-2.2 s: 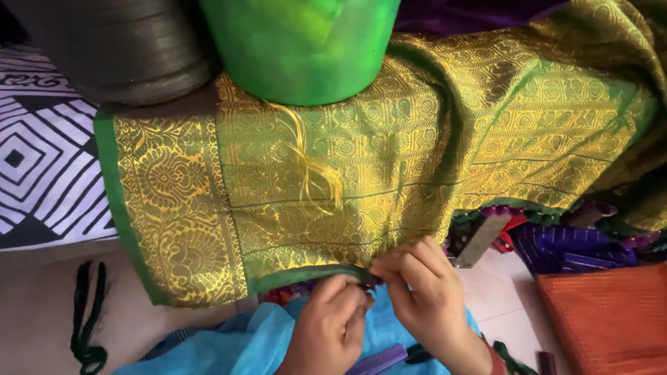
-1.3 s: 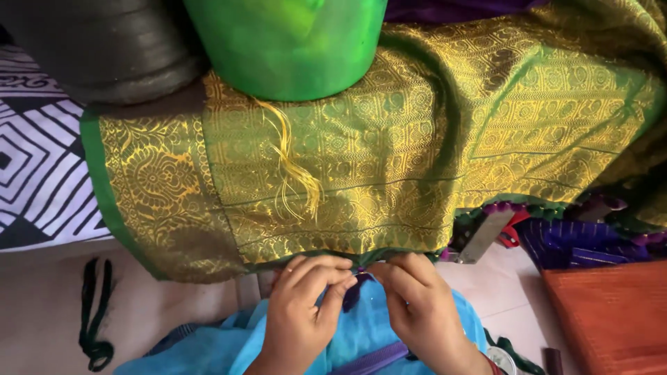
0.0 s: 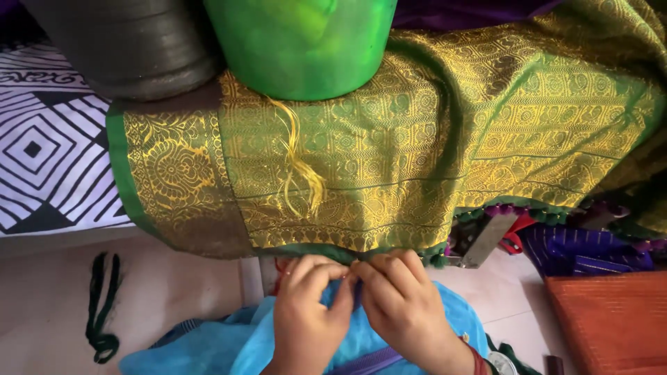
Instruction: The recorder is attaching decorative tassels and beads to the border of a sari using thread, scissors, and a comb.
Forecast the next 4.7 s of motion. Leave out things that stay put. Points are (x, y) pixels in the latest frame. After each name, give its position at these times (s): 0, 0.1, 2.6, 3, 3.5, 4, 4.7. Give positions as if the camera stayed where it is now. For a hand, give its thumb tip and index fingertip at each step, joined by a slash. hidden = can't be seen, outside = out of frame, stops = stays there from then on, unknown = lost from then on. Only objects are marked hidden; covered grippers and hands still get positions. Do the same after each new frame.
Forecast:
black-handled scissors: hidden hidden (437, 325) (432, 311) (433, 306) (460, 294) (437, 264)
purple silk thread bundle with needle: hidden hidden (347, 280) (350, 303) (350, 297) (347, 283) (351, 270)
thin gold thread strand: (350, 273) hidden (348, 261) (350, 260) (351, 262) hidden hidden
left hand: (353, 275)/(346, 274) (353, 275)/(347, 270) (341, 265)/(338, 271) (343, 268)/(342, 273) (342, 268)/(343, 271) (362, 239)/(366, 238) (359, 255)/(361, 255)
right hand: (364, 281)/(356, 264) (365, 278)/(358, 262) (474, 370)/(480, 374) outside/(478, 370) outside/(481, 364) (490, 366)/(490, 331) (461, 320)/(483, 280)

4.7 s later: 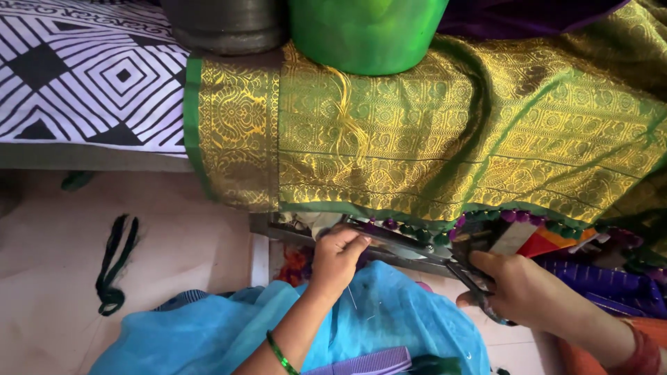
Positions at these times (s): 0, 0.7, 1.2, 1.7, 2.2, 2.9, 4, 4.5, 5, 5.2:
purple silk thread bundle with needle: (357, 250) (354, 275) (316, 273) (375, 284) (359, 277) hidden (360, 284) (363, 275) (366, 264) (376, 263)
left hand: (366, 237)/(368, 239) (354, 272)/(363, 277) (270, 241)/(287, 241) (392, 234)/(392, 252) (359, 236)/(368, 242) (369, 263)/(372, 258) (370, 237)/(372, 251) (379, 255)/(384, 250) (368, 243)/(382, 257) (374, 247)/(391, 263)
right hand: (453, 305)/(479, 273) outside/(426, 367) (364, 313)/(362, 296) (401, 284)/(397, 274) (389, 261)/(376, 270) (388, 263)/(380, 265) (374, 271)/(367, 272) (392, 253)/(399, 235) (389, 252)/(391, 254) (413, 236)/(422, 235)

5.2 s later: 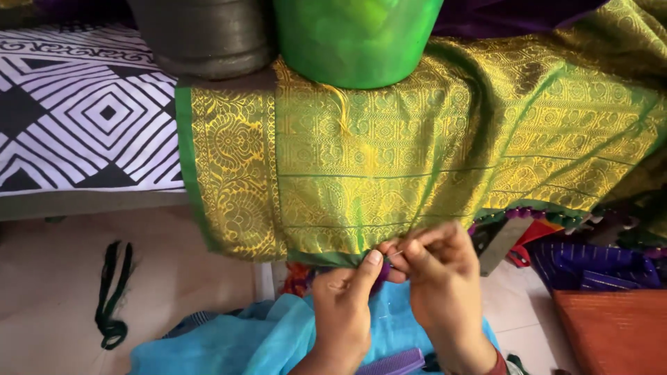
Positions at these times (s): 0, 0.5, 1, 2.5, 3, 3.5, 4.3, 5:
purple plastic comb: (391, 364) (391, 364) (391, 364) (391, 364) (391, 364) (391, 364) (391, 364) outside
purple silk thread bundle with needle: (380, 273) (380, 277) (375, 277) (412, 220) (453, 254) (367, 275) (381, 285) (362, 271)
left hand: (377, 257)/(396, 272) (371, 258)/(389, 272) (371, 255)/(391, 271) (364, 243)/(380, 244) (364, 257)/(369, 257) (368, 264)/(378, 272) (373, 246)/(373, 257) (351, 252)/(348, 237)
right hand: (414, 243)/(424, 241) (417, 236)/(420, 238) (418, 235)/(421, 233) (524, 144)/(532, 154) (640, 246)/(621, 246) (406, 356)/(388, 344) (385, 265)/(374, 274) outside

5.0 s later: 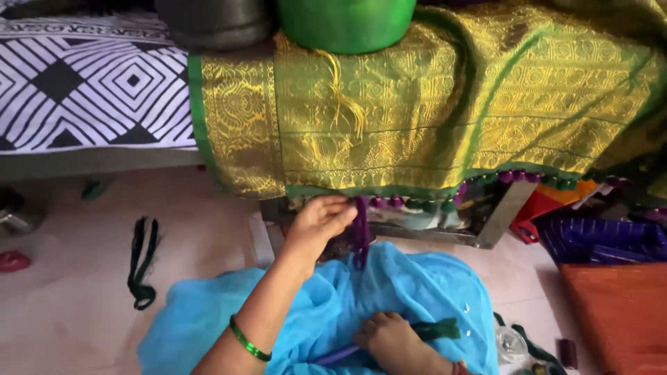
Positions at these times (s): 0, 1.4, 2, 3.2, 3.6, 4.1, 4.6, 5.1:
purple plastic comb: (349, 352) (429, 230) (425, 227) hidden hidden (340, 299) stops
purple silk thread bundle with needle: (361, 231) (361, 232) (363, 228) (374, 258) (365, 241) (376, 257) (378, 238) (377, 253)
left hand: (350, 212)/(348, 201) (372, 208)/(370, 213) (372, 210)/(375, 220) (365, 227)/(363, 218) (377, 237)/(374, 234) (376, 227)/(379, 238) (382, 222)/(380, 228) (375, 222)/(380, 234)
right hand: (369, 347)/(366, 342) (441, 256)/(422, 238) (437, 248)/(411, 233) (378, 237)/(368, 241) (386, 216)/(365, 212) (384, 242)/(372, 252) (342, 140)/(346, 121) (388, 246)/(383, 235)

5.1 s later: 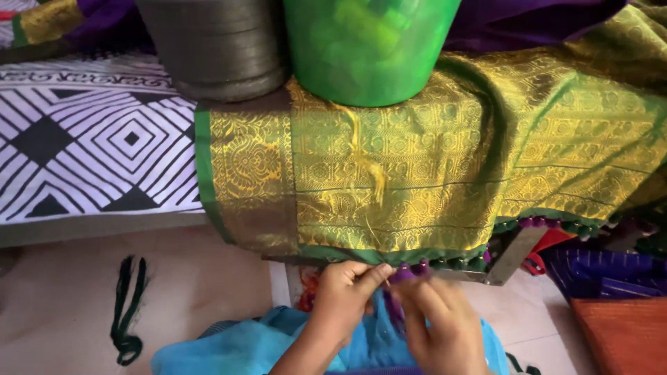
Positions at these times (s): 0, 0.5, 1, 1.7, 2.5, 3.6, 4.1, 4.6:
purple silk thread bundle with needle: (392, 302) (383, 277) (390, 305) (387, 309) (375, 297) (372, 316) (374, 290) (379, 288)
thin gold thread strand: (381, 260) hidden hidden (384, 305) (379, 271) (386, 279) (386, 281) hidden
left hand: (388, 268)/(393, 281) (368, 262)/(377, 267) (377, 270)/(384, 275) (377, 270)/(385, 278) (379, 277)/(378, 289) (378, 281)/(381, 279) (376, 274)/(379, 273) (369, 276)/(369, 269)
right hand: (406, 298)/(401, 288) (594, 311)/(572, 317) (390, 331)/(374, 289) (400, 313)/(400, 306) (396, 278)/(382, 264) (399, 285)/(397, 277) (415, 303)/(400, 292) (373, 260)/(368, 252)

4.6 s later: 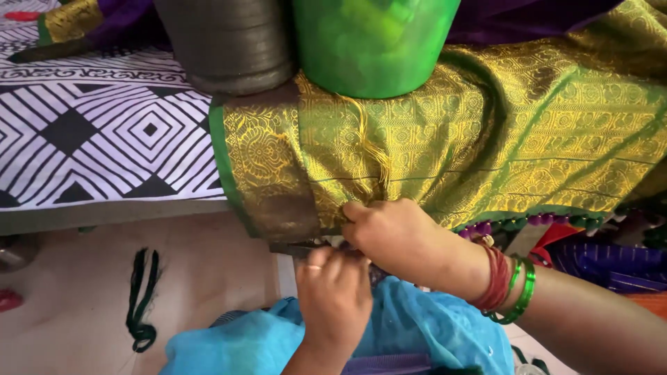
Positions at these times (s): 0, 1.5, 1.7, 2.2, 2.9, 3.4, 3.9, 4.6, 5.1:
purple silk thread bundle with needle: (375, 273) (386, 278) (384, 272) (381, 284) (380, 289) (376, 276) stops
thin gold thread strand: hidden (387, 258) (382, 259) (379, 260) (377, 260) (370, 257) (363, 261) (364, 262) (372, 259)
left hand: (365, 262)/(365, 255) (378, 263)/(379, 259) (378, 265)/(377, 261) (373, 264)/(367, 260) (375, 267)/(370, 263) (356, 257)/(357, 260) (345, 264)/(349, 260) (348, 268)/(348, 262) (368, 261)/(363, 263)
right hand: (370, 246)/(365, 239) (393, 256)/(397, 256) (392, 257)/(394, 257) (392, 270)/(389, 261) (388, 260)/(381, 262) (384, 261)/(381, 265) (378, 261)/(375, 264) stops

